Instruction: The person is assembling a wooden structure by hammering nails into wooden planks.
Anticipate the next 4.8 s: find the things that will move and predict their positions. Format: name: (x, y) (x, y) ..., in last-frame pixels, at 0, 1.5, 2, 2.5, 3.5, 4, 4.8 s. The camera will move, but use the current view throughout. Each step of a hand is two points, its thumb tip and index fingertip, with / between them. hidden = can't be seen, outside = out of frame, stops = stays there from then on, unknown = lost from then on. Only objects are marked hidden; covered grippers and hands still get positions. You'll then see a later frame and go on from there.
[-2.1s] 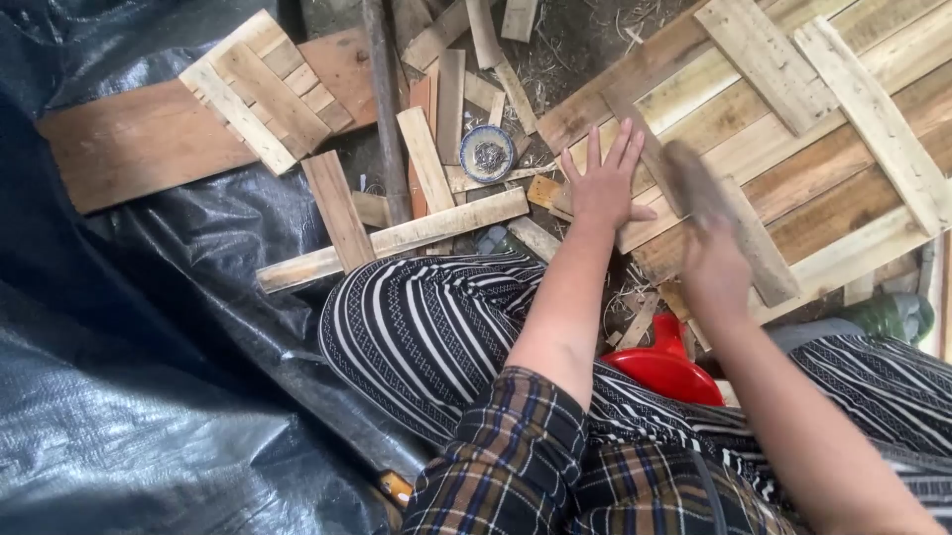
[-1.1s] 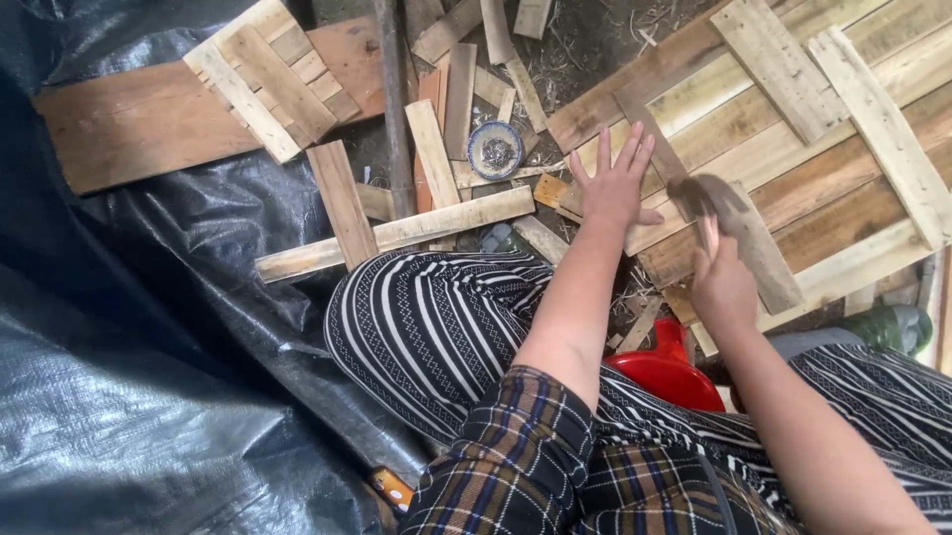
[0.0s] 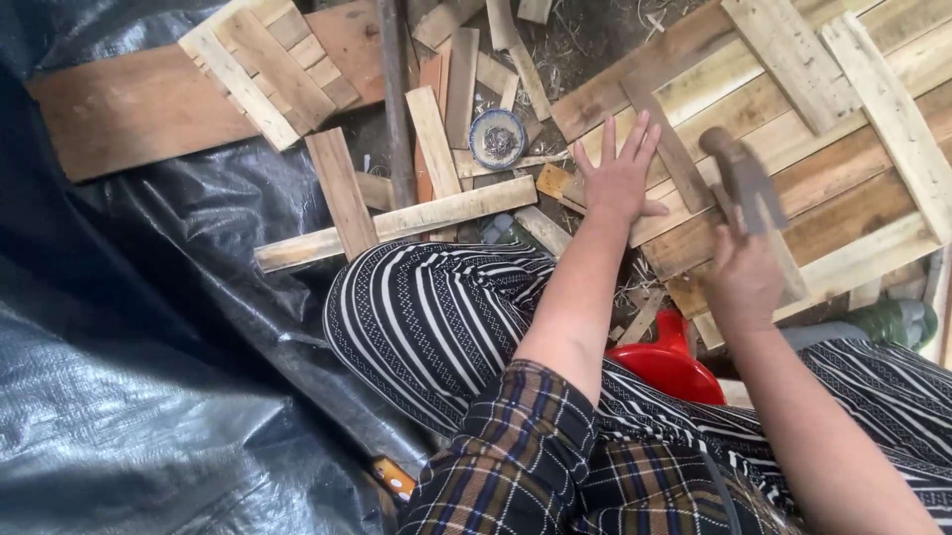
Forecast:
claw hammer with black grip: (742, 215) (755, 110) (613, 123) (590, 109) (743, 123) (854, 272) (753, 213)
left hand: (664, 215)/(656, 124) (689, 202)/(653, 122) (690, 197)/(643, 143) (685, 195)/(633, 144) (694, 208)/(657, 124) (692, 203)/(647, 125) (657, 184)/(649, 131)
right hand: (724, 231)/(739, 231) (714, 114)/(719, 117) (620, 153)/(616, 160) (579, 144)/(583, 141) (706, 131)/(715, 125) (928, 274)/(878, 267) (733, 247)/(746, 221)

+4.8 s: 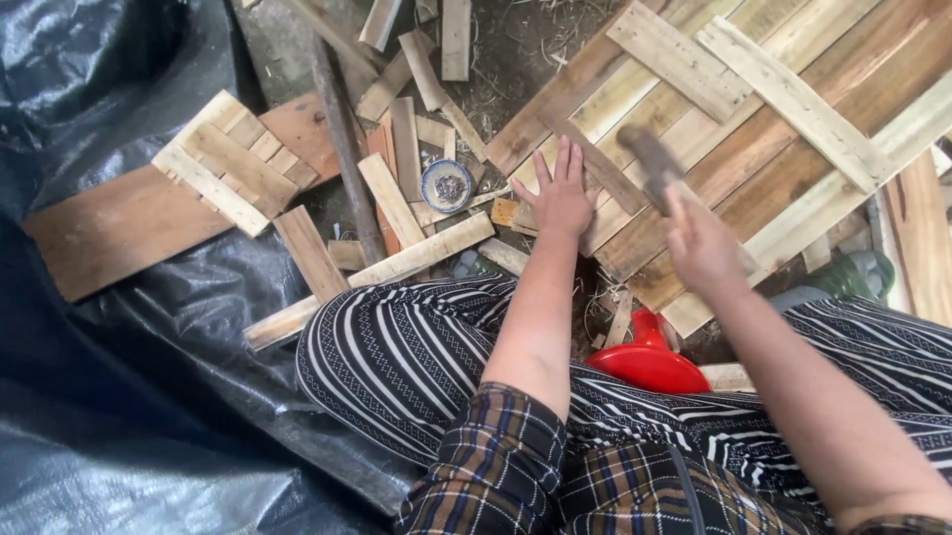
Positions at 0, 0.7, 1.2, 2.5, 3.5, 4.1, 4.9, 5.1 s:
claw hammer with black grip: (674, 198) (651, 216) (638, 216) (729, 208) (636, 223) (676, 214) (650, 225) (649, 222)
left hand: (595, 191)/(575, 147) (563, 183)/(576, 146) (566, 183)/(576, 148) (512, 169)/(514, 173) (508, 150)/(511, 168) (529, 193)/(534, 215) (454, 171)/(452, 180) (446, 172)/(450, 176)
right hand: (666, 231)/(672, 206) (641, 233)/(657, 233) (630, 231)/(648, 232) (717, 206)/(727, 213) (619, 233)/(631, 232) (659, 212)/(666, 228) (632, 226)/(646, 233) (631, 224)/(643, 233)

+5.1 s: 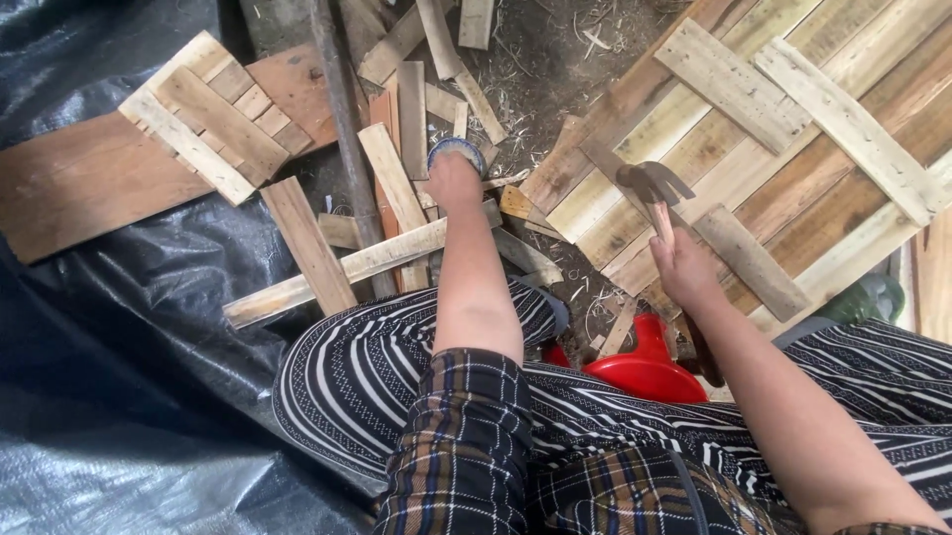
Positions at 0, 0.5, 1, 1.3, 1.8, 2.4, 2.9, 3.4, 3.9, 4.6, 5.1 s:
claw hammer with black grip: (668, 239) (666, 237) (666, 236) (678, 238) (679, 237) (686, 250) (710, 240) (707, 238) (689, 240) (676, 234) (697, 230)
left hand: (454, 163)/(458, 167) (452, 157)/(450, 163) (457, 167)/(448, 172) (552, 152)/(554, 154) (599, 178)/(601, 168) (598, 175)/(603, 167) (612, 177)/(614, 157) (623, 186)/(620, 187) (627, 187)/(616, 190) (626, 185)/(616, 183) (626, 185)/(624, 183)
right hand: (650, 241)/(659, 250) (650, 238)/(659, 243) (648, 238)/(659, 240) (654, 240)/(667, 242) (656, 240)/(669, 240) (677, 234)/(669, 247) (700, 225)/(694, 241) (694, 226)/(691, 243) (669, 237)/(677, 249) (660, 237)/(675, 242) (675, 229)/(685, 240)

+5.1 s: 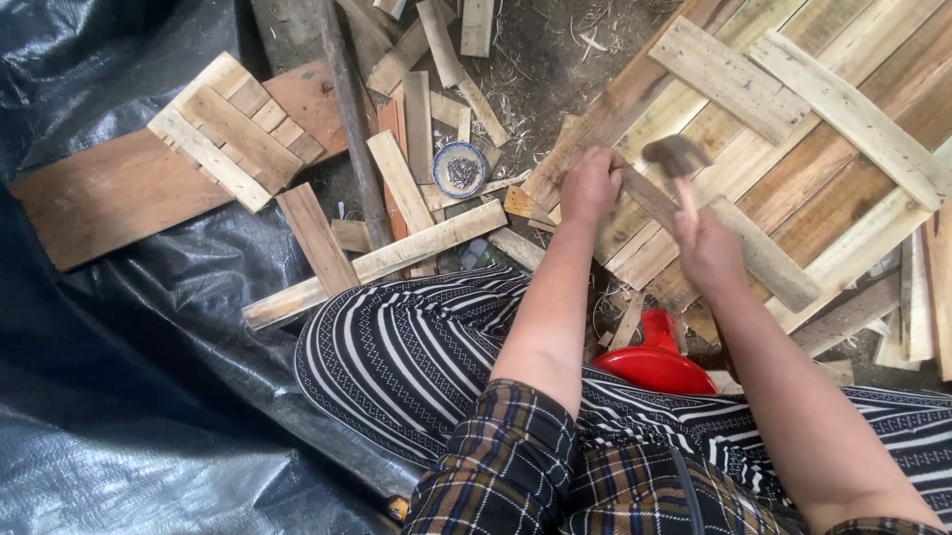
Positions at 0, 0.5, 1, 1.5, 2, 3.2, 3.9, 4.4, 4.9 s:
claw hammer with black grip: (692, 217) (714, 224) (715, 226) (714, 224) (696, 222) (684, 216) (680, 220) (702, 213) (694, 222)
left hand: (622, 177)/(619, 174) (625, 169)/(628, 170) (617, 156)/(620, 156) (624, 170)/(619, 170) (621, 179)/(619, 178) (622, 174)/(615, 179) (597, 165)/(592, 143) (599, 168)/(591, 143) (583, 160)/(590, 144)
right hand: (670, 216)/(681, 228) (699, 213)/(699, 231) (699, 213)/(698, 233) (699, 212)/(700, 233) (678, 215)/(680, 231) (661, 221)/(674, 232) (664, 224)/(674, 234) (684, 217)/(678, 230) (672, 234)/(684, 250)

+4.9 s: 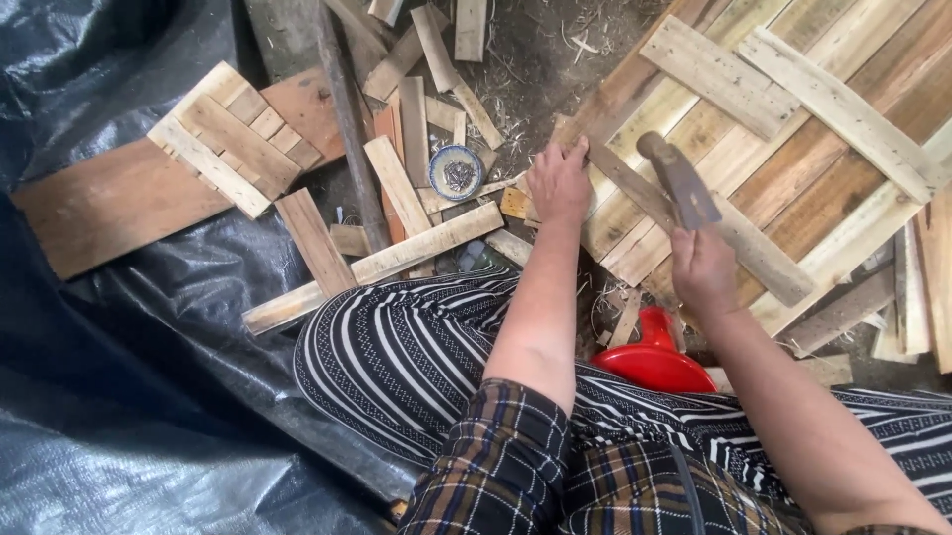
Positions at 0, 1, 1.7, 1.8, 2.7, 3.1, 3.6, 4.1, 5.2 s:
claw hammer with black grip: (690, 220) (690, 218) (697, 224) (696, 225) (676, 214) (663, 210) (667, 210) (673, 227) (678, 224)
left hand: (579, 159)/(586, 143) (615, 181)/(586, 144) (622, 173)/(589, 142) (620, 173)/(590, 142) (584, 175)/(587, 144) (578, 169)/(589, 145) (575, 172)/(586, 146) (620, 182)/(590, 147) (587, 177)/(587, 147)
right hand: (668, 232)/(681, 249) (674, 216)/(677, 228) (682, 222)/(686, 243) (681, 220)/(683, 241) (664, 216)/(670, 227) (643, 206)/(650, 213) (653, 218)/(664, 230) (658, 230)/(666, 245) (666, 235)/(667, 219)

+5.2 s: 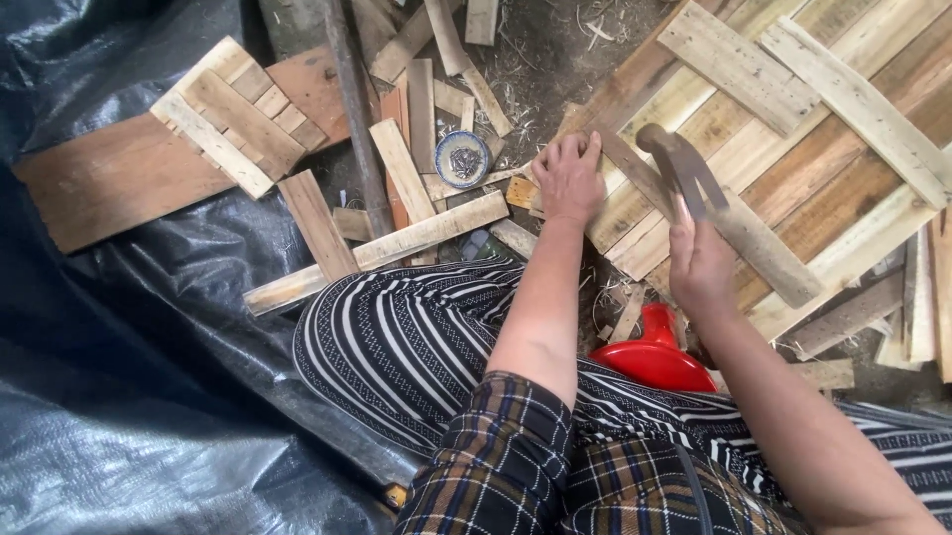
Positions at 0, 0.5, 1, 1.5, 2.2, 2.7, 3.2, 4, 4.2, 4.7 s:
claw hammer with black grip: (687, 217) (714, 225) (699, 212) (675, 224) (684, 214) (672, 212) (682, 219) (697, 231) (668, 224) (664, 210)
left hand: (596, 167)/(598, 137) (584, 165)/(597, 141) (580, 165)/(594, 140) (582, 161)/(595, 142) (584, 164)/(596, 141) (596, 129)/(564, 110) (592, 133)/(574, 113) (599, 135)/(572, 101) stops
right hand: (675, 228)/(676, 212) (697, 234)/(697, 207) (677, 221)/(686, 239) (663, 230)/(673, 214) (671, 215)/(677, 223) (657, 215)/(671, 222) (674, 225)/(681, 222) (691, 239)/(698, 234) (660, 224)/(672, 229) (660, 213)/(673, 222)

